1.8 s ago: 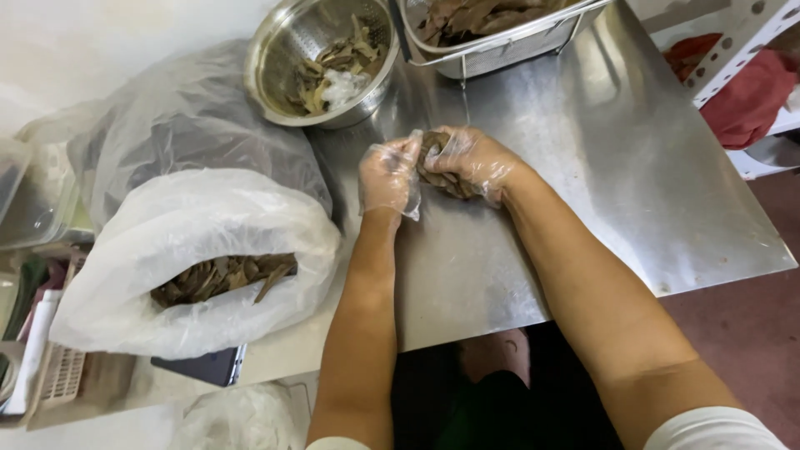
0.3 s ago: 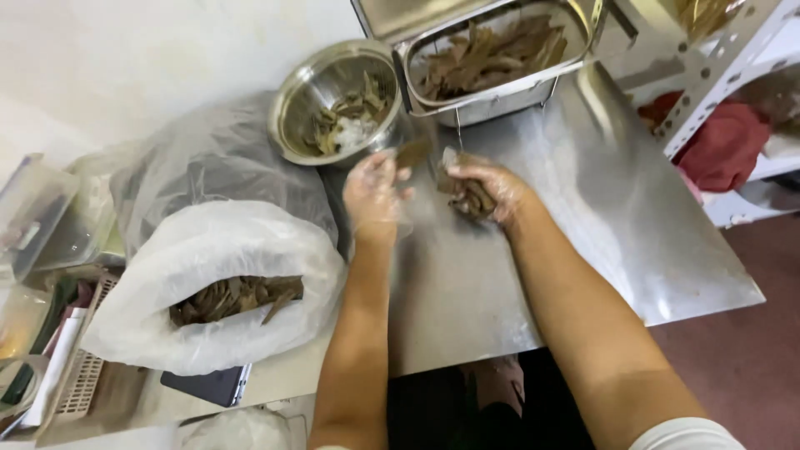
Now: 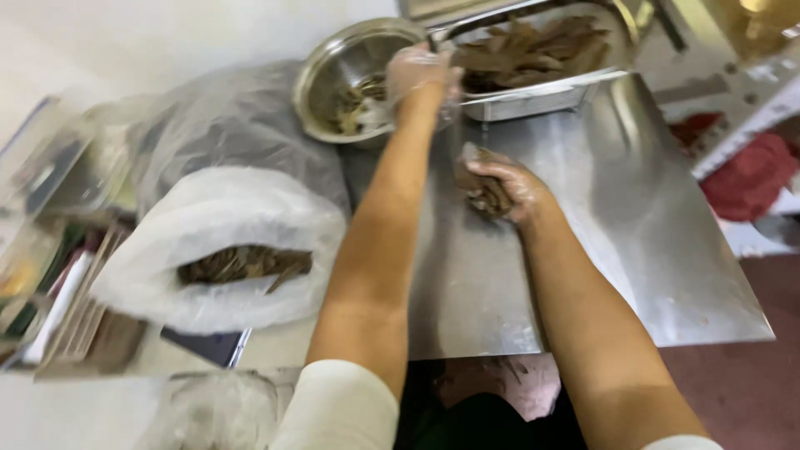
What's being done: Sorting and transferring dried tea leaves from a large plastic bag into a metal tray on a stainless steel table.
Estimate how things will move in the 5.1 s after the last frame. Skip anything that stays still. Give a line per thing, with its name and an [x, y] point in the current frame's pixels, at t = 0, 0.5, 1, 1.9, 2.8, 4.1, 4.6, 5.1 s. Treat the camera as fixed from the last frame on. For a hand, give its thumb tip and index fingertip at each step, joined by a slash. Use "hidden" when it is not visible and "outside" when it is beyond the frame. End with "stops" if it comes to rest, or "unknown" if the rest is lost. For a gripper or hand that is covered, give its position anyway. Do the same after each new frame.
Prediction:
bunch of dried brown leaves: [485, 190] [475, 180] [473, 186] [466, 180] [466, 181] [522, 142] [509, 147] [446, 158]
left hand: [455, 50]/[447, 46] [313, 296]/[326, 280] [247, 202]/[259, 206] [439, 195]/[434, 183] [401, 153]/[406, 152] [427, 159]/[416, 163] [441, 165]/[434, 153] [440, 160]/[440, 164]
right hand: [469, 167]/[467, 158] [471, 160]/[468, 156] [470, 166]/[462, 161] [464, 146]/[455, 162] [455, 155]/[461, 142] [512, 133]/[513, 133] [505, 132]/[516, 102] [442, 168]/[447, 124]

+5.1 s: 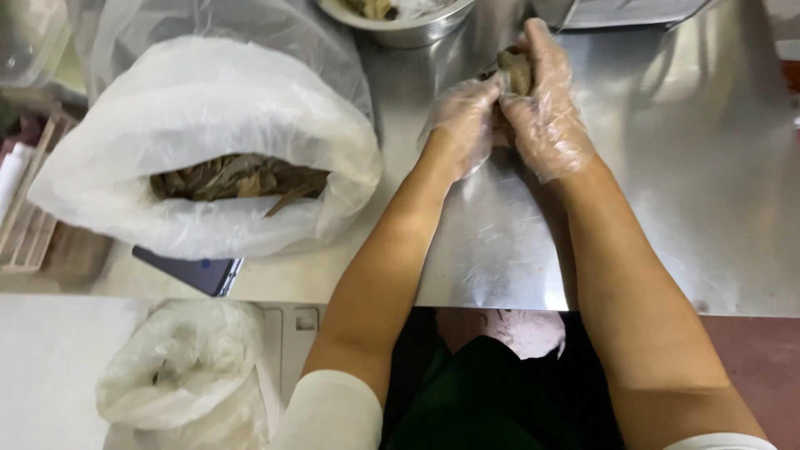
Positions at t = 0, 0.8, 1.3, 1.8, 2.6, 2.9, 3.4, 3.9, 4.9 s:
bunch of dried brown leaves: [512, 80] [494, 98] [549, 96] [548, 89] [509, 123] [542, 120] [518, 131] [551, 111] [587, 88]
long brown dried leaf: hidden hidden hidden hidden [488, 85] [495, 75] [495, 81] [454, 75] hidden
left hand: [500, 83]/[496, 88] [479, 82]/[478, 90] [465, 62]/[472, 64] [512, 78]/[518, 73] [483, 64]/[477, 82] [461, 59]/[450, 89] [508, 98]/[499, 102] [421, 55]/[423, 67] [479, 87]/[483, 73]
right hand: [510, 94]/[535, 30] [478, 91]/[496, 97] [546, 91]/[533, 67] [549, 59]/[551, 43] [496, 97]/[511, 95] [536, 79]/[547, 73] [500, 114]/[509, 97] [547, 114]/[542, 78] [603, 66]/[593, 54]

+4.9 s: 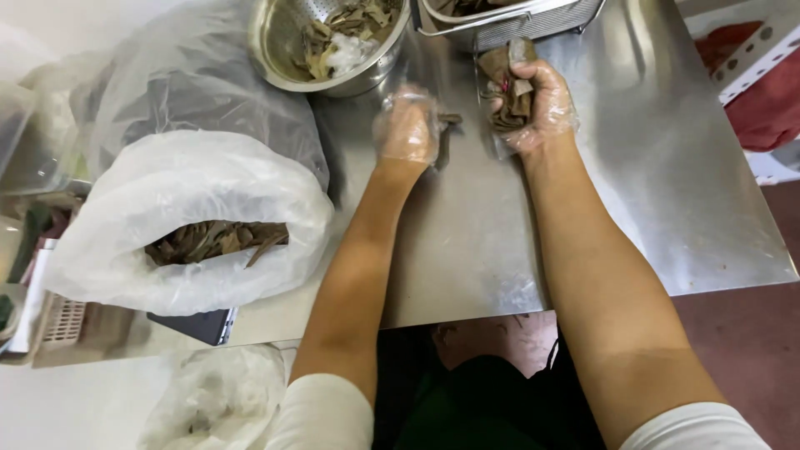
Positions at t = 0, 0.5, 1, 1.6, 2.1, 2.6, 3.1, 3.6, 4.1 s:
bunch of dried brown leaves: [508, 90] [490, 94] hidden hidden hidden [484, 137] [504, 102] [475, 125] [465, 122]
left hand: [421, 108]/[421, 95] [425, 141]/[403, 126] [469, 146]/[476, 151] [473, 118]/[475, 114] [453, 125]/[461, 138] [465, 129]/[457, 138] [426, 106]/[427, 112] [465, 119]/[462, 114] [455, 114]/[447, 116]
right hand: [514, 69]/[505, 61] [495, 68]/[493, 67] [458, 80]/[464, 89] [429, 75]/[441, 76] unknown

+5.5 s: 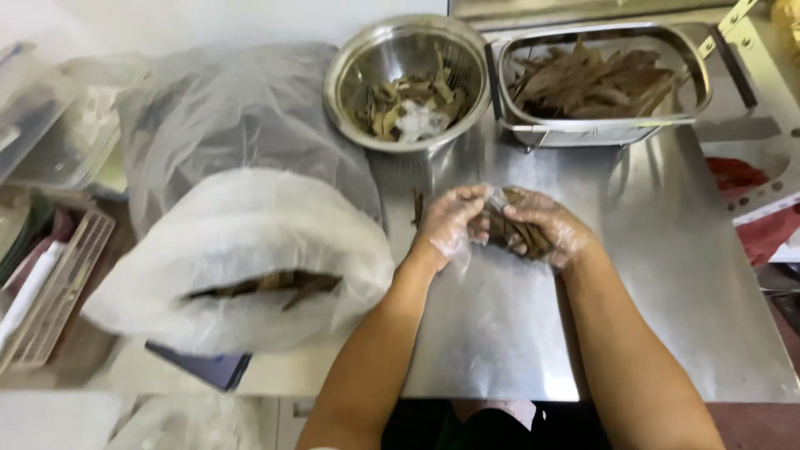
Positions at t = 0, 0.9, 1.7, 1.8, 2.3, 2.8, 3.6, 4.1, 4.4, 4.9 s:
bunch of dried brown leaves: [516, 228] [524, 209] [510, 207] [528, 203] [524, 203] [524, 188] [513, 201] [523, 202] [522, 196] [513, 206]
small dark dried leaf: [418, 207] [418, 207] [418, 207] [418, 207] [418, 207] [379, 201] hidden hidden hidden hidden
slender brown dried leaf: hidden [477, 185] [485, 214] [472, 202] hidden hidden hidden hidden hidden hidden
left hand: [484, 200]/[479, 196] [458, 187]/[454, 186] [474, 209]/[471, 205] [460, 199]/[458, 197] [523, 86]/[533, 78] [424, 212]/[422, 213] [502, 194]/[489, 189] [510, 193]/[507, 183] [506, 187]/[493, 186] [501, 189]/[487, 186]
right hand: [501, 209]/[490, 195] [521, 176]/[522, 177] [497, 210]/[502, 200] [513, 196]/[514, 188] [517, 181]/[510, 178] [519, 173]/[512, 162] [493, 203]/[504, 182] [511, 182]/[508, 180] [513, 179]/[518, 176] [493, 200]/[500, 184]

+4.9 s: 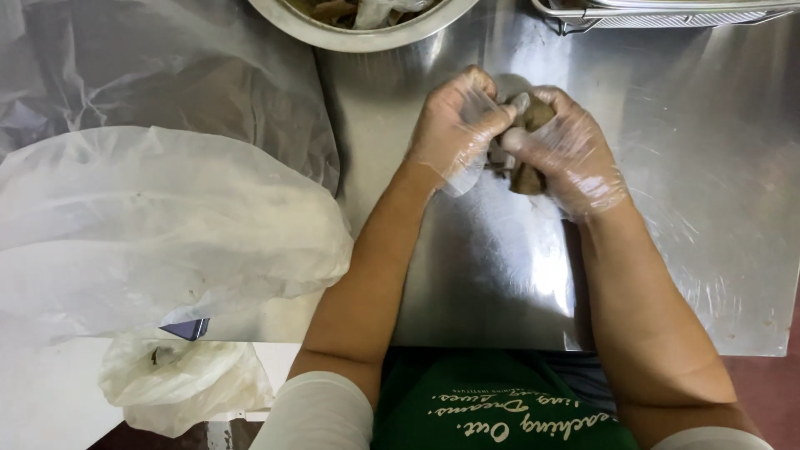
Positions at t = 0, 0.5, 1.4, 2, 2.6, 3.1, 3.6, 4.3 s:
bunch of dried brown leaves: [526, 144] [524, 121] [534, 134] [523, 137] [550, 136] [557, 138] [554, 113] [554, 113]
left hand: [513, 113]/[493, 109] [531, 110]/[509, 106] [526, 116]/[517, 102] [523, 110]/[501, 106] [518, 120]/[505, 113] [527, 128]/[524, 104] [534, 120]/[525, 113] [495, 98]/[503, 71]
right hand: [499, 134]/[513, 102] [520, 118]/[538, 72] [514, 133]/[521, 89] [493, 143]/[514, 100] [528, 130]/[537, 95] [555, 136]/[538, 114] [536, 99]/[579, 73] [566, 104]/[578, 58]

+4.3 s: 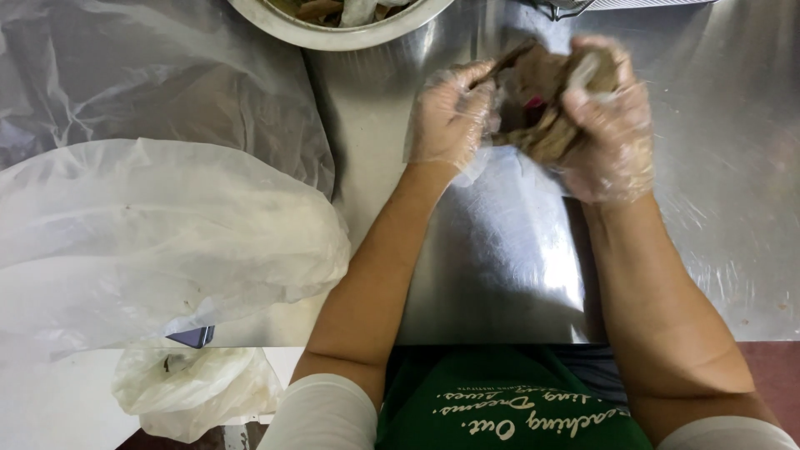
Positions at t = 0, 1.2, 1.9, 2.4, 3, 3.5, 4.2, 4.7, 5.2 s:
bunch of dried brown leaves: [550, 105] [547, 128] [539, 122] [563, 115] [555, 116] [575, 95] [570, 92] [559, 94] [548, 108]
narrow curled dried leaf: hidden [507, 178] [507, 178] [507, 178] [507, 178] [507, 178] [507, 178] [495, 99] hidden
gray-brown dried leaf: hidden hidden hidden hidden [516, 96] [531, 88] hidden hidden hidden
left hand: [490, 93]/[497, 65] [514, 103]/[527, 82] [510, 112]/[527, 107] [506, 96]/[510, 88] [517, 108]/[510, 114] [513, 103]/[505, 119] [506, 169]/[497, 166] [481, 88]/[476, 89] [516, 104]/[507, 75]
right hand: [560, 96]/[571, 48] [536, 94]/[538, 82] [510, 105]/[536, 85] [563, 80]/[582, 47] [542, 83]/[560, 87] [589, 43]/[591, 52] [584, 38]/[591, 51] [573, 50]/[590, 22] [527, 80]/[552, 57]

